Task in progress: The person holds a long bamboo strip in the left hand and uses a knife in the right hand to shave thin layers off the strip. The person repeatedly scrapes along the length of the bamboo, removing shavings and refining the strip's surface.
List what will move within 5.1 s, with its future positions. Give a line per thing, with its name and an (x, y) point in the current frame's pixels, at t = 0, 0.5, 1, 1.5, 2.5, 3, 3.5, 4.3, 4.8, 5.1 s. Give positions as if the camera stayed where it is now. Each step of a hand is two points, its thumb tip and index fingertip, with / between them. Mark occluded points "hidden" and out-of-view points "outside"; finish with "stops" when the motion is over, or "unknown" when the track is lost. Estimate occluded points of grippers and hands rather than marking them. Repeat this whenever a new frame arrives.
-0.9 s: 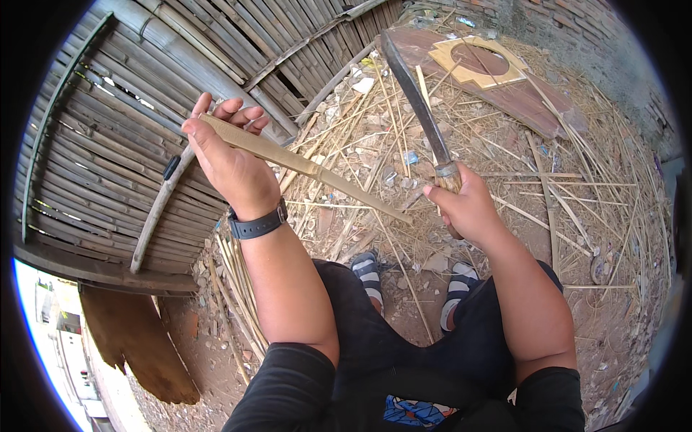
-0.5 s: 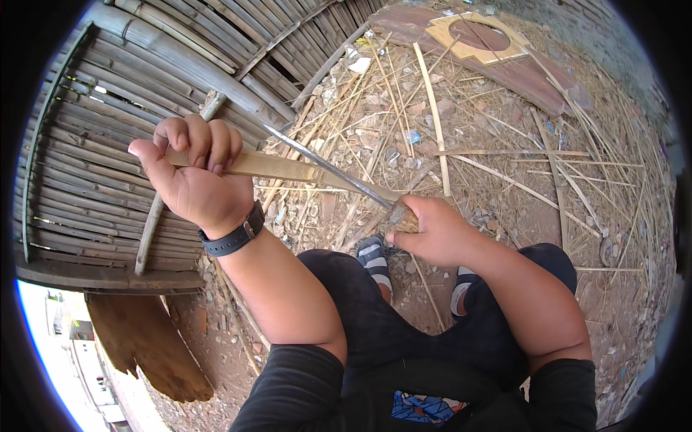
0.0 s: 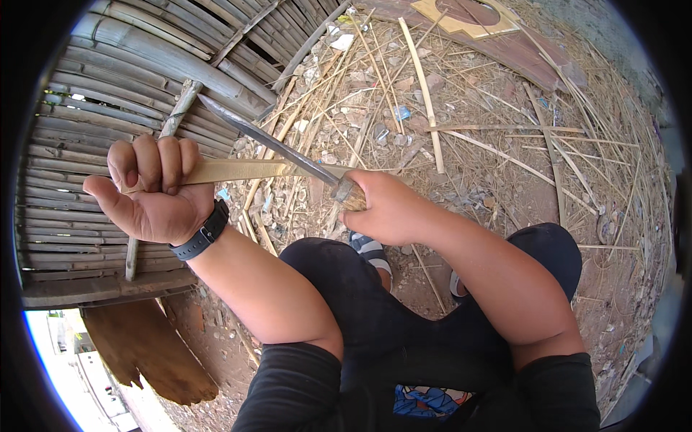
long knife with wooden handle: (294, 158) (306, 171) (314, 165) (340, 174) (346, 175) (373, 172) (394, 183) (312, 184) (312, 186) (367, 184)
left hand: (87, 194)/(131, 187) (94, 188)/(132, 186) (92, 186)/(132, 174) (95, 171)/(133, 168) (108, 188)/(133, 173) (103, 178)/(138, 166) (107, 190)/(135, 176) (110, 183)/(133, 172) (111, 172)/(135, 173) (115, 167)/(135, 171)
right hand: (348, 219)/(349, 193) (356, 223)/(358, 205) (353, 220)/(355, 205) (364, 224)/(369, 210) (371, 222)/(375, 210) (383, 224)/(389, 210) (401, 222)/(405, 215) (352, 234)/(356, 215) (357, 233)/(358, 217) (381, 224)/(386, 214)

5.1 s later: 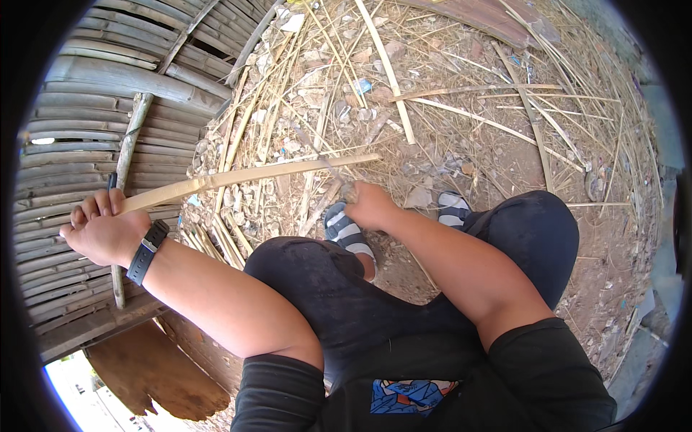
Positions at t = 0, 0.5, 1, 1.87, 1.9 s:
long knife with wooden handle: (330, 168) (341, 162) (350, 162) (331, 175) (362, 174)
left hand: (66, 219)/(83, 218) (63, 217)/(79, 216) (57, 208)/(74, 204) stops
right hand: (351, 209)/(355, 197) (359, 208)/(364, 196) (361, 204)/(365, 192) (356, 214)/(360, 201) (368, 212)/(373, 202)

